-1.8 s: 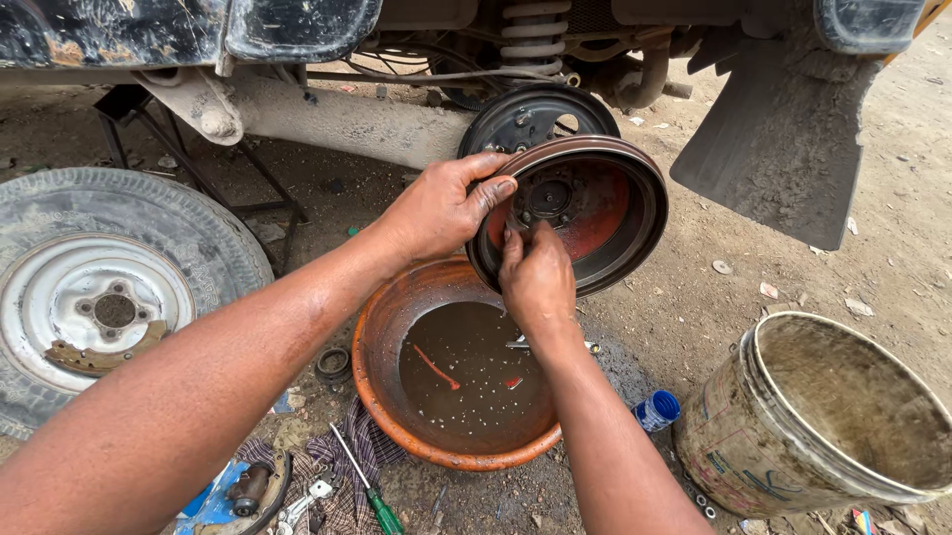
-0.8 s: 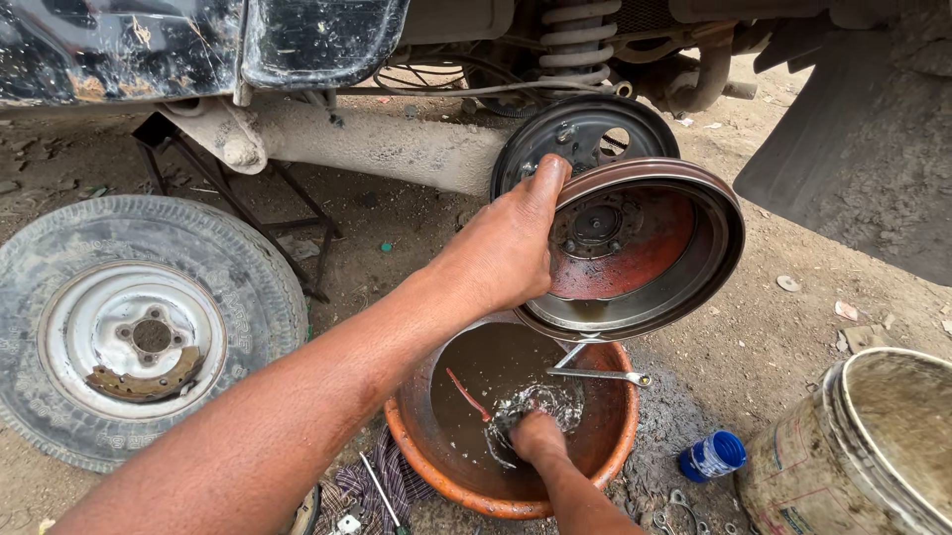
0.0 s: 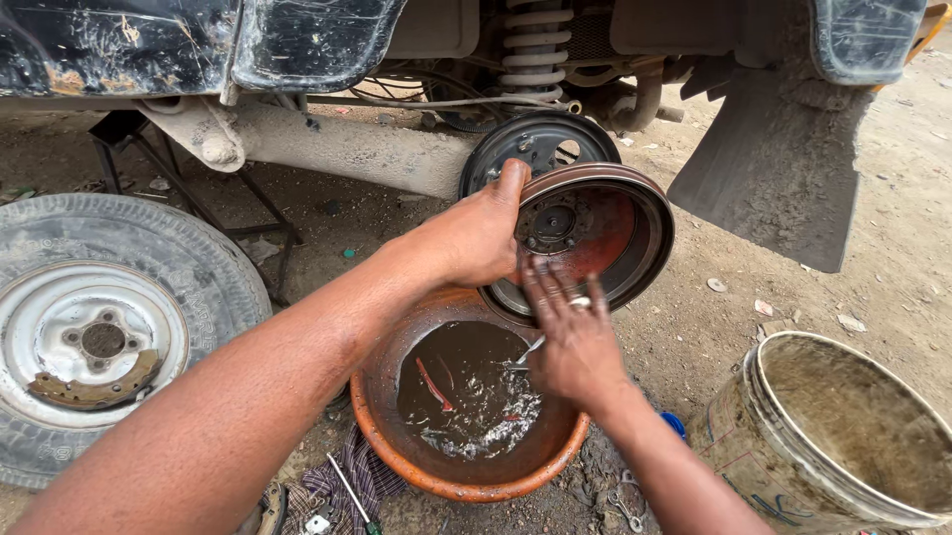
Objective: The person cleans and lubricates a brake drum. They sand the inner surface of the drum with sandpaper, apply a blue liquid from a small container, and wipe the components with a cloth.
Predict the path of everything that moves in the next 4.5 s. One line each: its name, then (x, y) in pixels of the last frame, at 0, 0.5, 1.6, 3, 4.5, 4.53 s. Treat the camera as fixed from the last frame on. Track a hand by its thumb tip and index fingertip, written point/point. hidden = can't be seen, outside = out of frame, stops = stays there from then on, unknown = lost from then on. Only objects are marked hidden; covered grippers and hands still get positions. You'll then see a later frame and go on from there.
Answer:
right hand: (516, 350)/(528, 263) (509, 337)/(525, 257) (492, 423)/(491, 406) (485, 438)/(486, 423) (482, 455)/(450, 417) (487, 457)/(453, 418)

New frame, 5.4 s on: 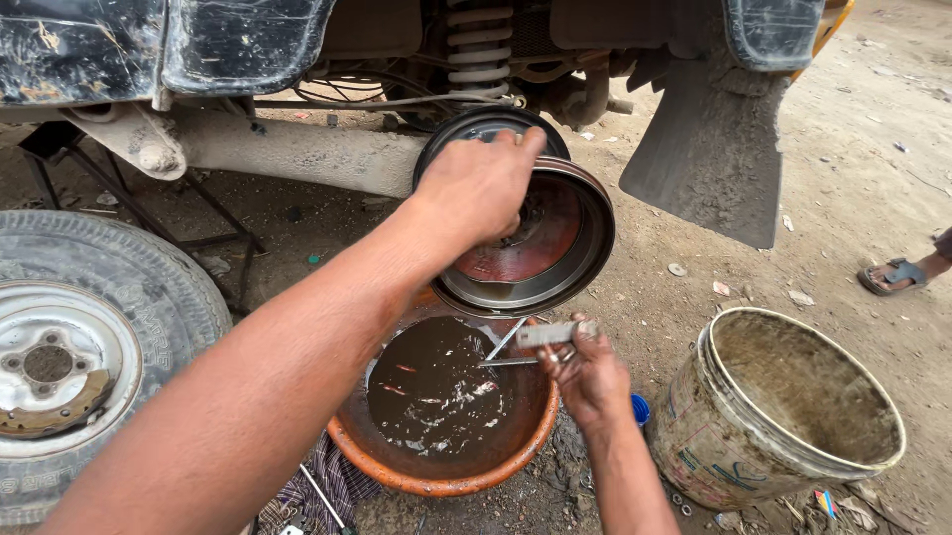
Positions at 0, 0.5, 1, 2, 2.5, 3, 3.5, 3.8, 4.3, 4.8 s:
flat grey metal strip: (555, 333) (545, 289) hidden hidden (665, 196) (669, 235) (584, 266) (517, 291) (514, 287) (511, 284)
left hand: (499, 200)/(524, 136) (450, 232)/(445, 191) (448, 231)/(439, 186) (455, 232)/(442, 195) (455, 235)/(443, 203) (468, 246)/(445, 194) (547, 201)/(566, 160) (469, 263)/(458, 215) (567, 187)/(567, 142) (506, 319)/(474, 291)
right hand: (579, 336)/(568, 324) (546, 311)/(549, 264) (772, 232)/(772, 219) (676, 216)/(693, 213) (675, 205)/(683, 189) (677, 243)/(673, 242) (580, 269)/(584, 267) (558, 295)/(539, 285) (547, 301)/(546, 294) (531, 296)/(530, 285)

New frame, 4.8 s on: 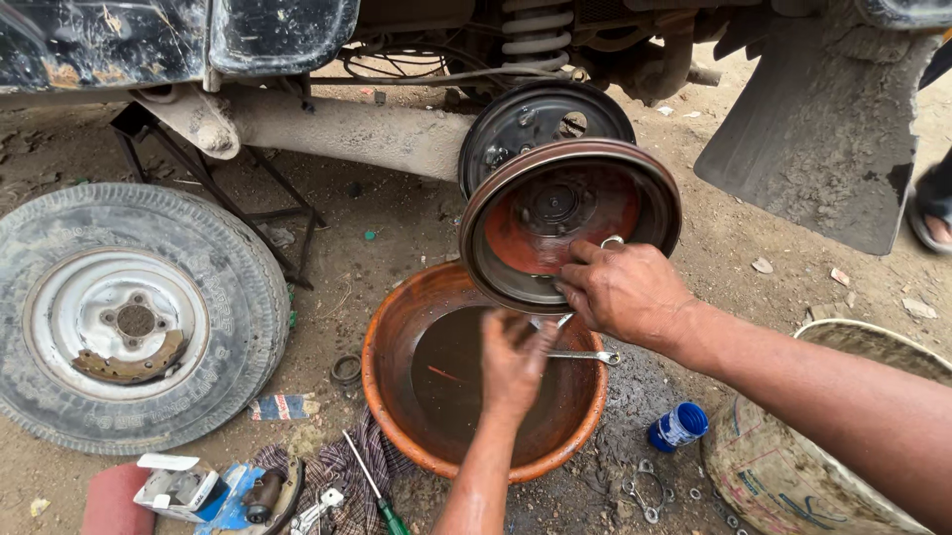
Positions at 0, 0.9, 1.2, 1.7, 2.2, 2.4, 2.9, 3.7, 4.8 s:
flat grey metal strip: (547, 278) hidden hidden hidden hidden (545, 356) (551, 402) stops
purple checked cloth: (357, 455) (357, 455) (357, 455) (357, 455) (357, 455) (357, 455) (357, 455) (323, 454) (633, 417)
green-handled screwdriver: (378, 493) (378, 493) (378, 493) (378, 493) (378, 493) (378, 493) (372, 485) (377, 519) (377, 519)
left hand: (539, 316)/(510, 282) (460, 299)/(442, 272) (616, 188)/(619, 148) (445, 282)/(430, 253) (483, 172)/(507, 141) (430, 335)/(461, 310) (342, 373)/(368, 356) (346, 360)/(359, 335) (608, 418)/(591, 361)
right hand: (568, 292)/(568, 280) (567, 295)/(572, 287) (571, 288)/(584, 283) (550, 291)/(565, 286) (537, 393)/(507, 361) (606, 421)/(540, 411) (391, 522)/(381, 492) (378, 456)/(385, 451) (650, 356)/(627, 343)

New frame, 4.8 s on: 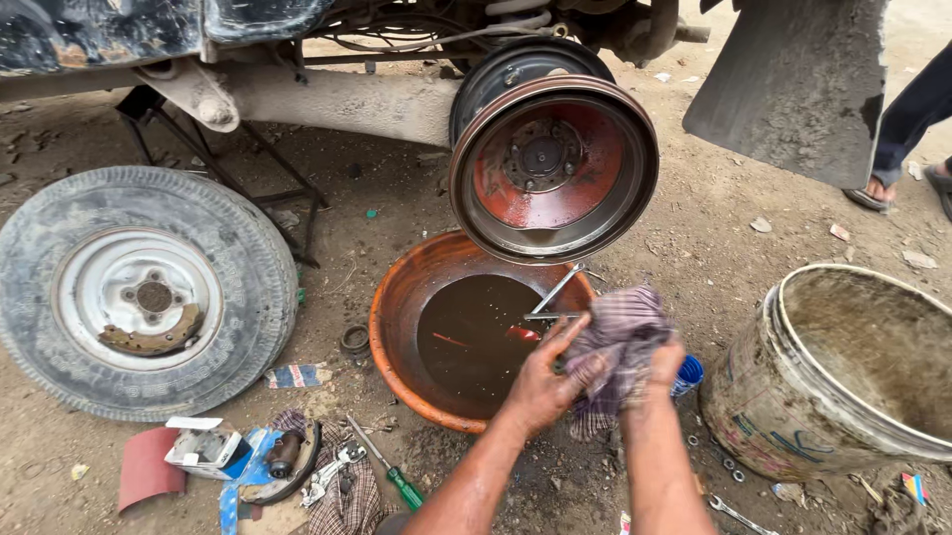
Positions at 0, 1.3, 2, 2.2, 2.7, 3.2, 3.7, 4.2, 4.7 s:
purple checked cloth: (622, 349) (597, 378) (613, 354) (506, 321) (642, 314) (476, 352) (476, 352) (545, 358) (531, 370)
left hand: (605, 366)/(587, 314) (581, 350)/(575, 330) (591, 318)/(612, 322) (507, 295)/(544, 266) (518, 292)/(525, 272) (470, 309)/(489, 303) (471, 316)/(481, 314) (543, 321)/(554, 315) (534, 313)/(534, 307)
right hand: (650, 314)/(627, 302) (550, 327)/(552, 320) (616, 318)/(628, 311) (559, 317)/(554, 306) (666, 277)/(639, 270) (456, 374)/(480, 305) (489, 405)/(499, 350) (579, 295)/(579, 341) (521, 310)/(518, 330)

